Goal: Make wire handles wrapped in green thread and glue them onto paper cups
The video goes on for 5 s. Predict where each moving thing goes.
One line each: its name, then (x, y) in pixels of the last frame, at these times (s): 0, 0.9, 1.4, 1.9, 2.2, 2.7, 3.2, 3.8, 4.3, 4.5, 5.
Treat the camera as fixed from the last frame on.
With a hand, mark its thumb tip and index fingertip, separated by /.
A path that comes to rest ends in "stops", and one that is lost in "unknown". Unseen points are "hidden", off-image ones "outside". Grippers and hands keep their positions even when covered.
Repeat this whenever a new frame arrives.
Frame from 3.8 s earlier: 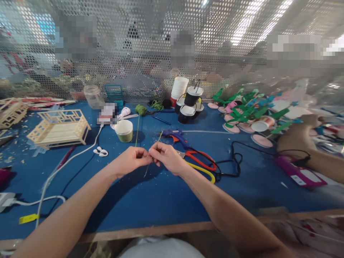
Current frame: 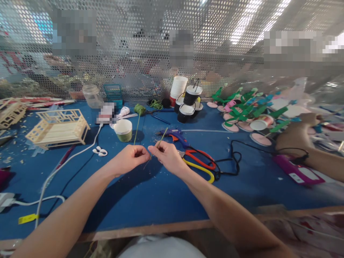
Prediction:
thin wire wrapped in green thread: (156, 148) (156, 146) (156, 147) (155, 147) (155, 147) (155, 148) (155, 144) (147, 138) (147, 138) (154, 143) (155, 147)
left hand: (151, 157)/(147, 162) (151, 155)/(146, 161) (153, 157)/(147, 162) (152, 156)/(147, 161) (151, 157)/(145, 161) (154, 158)/(149, 162) (153, 153)/(146, 158) (150, 148)/(146, 153) (150, 148)/(146, 153) (154, 153)/(148, 159) (152, 156)/(150, 158)
right hand: (148, 146)/(156, 154) (148, 147)/(155, 154) (147, 147)/(155, 155) (148, 147)/(153, 153) (149, 146)/(155, 153) (147, 147)/(156, 156) (148, 146)/(153, 155) (143, 156)/(149, 159) (146, 151)/(149, 155) (151, 146)/(150, 147) (152, 146)/(154, 151)

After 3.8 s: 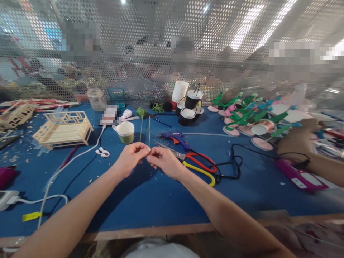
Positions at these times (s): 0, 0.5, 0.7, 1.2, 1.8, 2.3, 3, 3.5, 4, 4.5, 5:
thin wire wrapped in green thread: (149, 139) (149, 140) (156, 144) (157, 148) (160, 145) (159, 145) (159, 146) (158, 147) (161, 146) (158, 146) (161, 145)
left hand: (152, 149)/(148, 154) (153, 149)/(148, 154) (156, 154)/(150, 160) (154, 157)/(152, 159) (153, 155)/(150, 159) (156, 157)/(149, 162) (154, 157)/(150, 162) (157, 160)/(152, 163) (155, 157)/(150, 162) (158, 160)/(153, 164) (155, 159)/(151, 162)
right hand: (146, 157)/(151, 160) (149, 152)/(151, 156) (153, 147)/(152, 148) (154, 147)/(156, 152) (154, 145)/(157, 151) (151, 149)/(159, 155) (152, 148)/(157, 153) (151, 150)/(157, 156) (152, 148)/(157, 154) (150, 151)/(155, 156) (151, 148)/(158, 154)

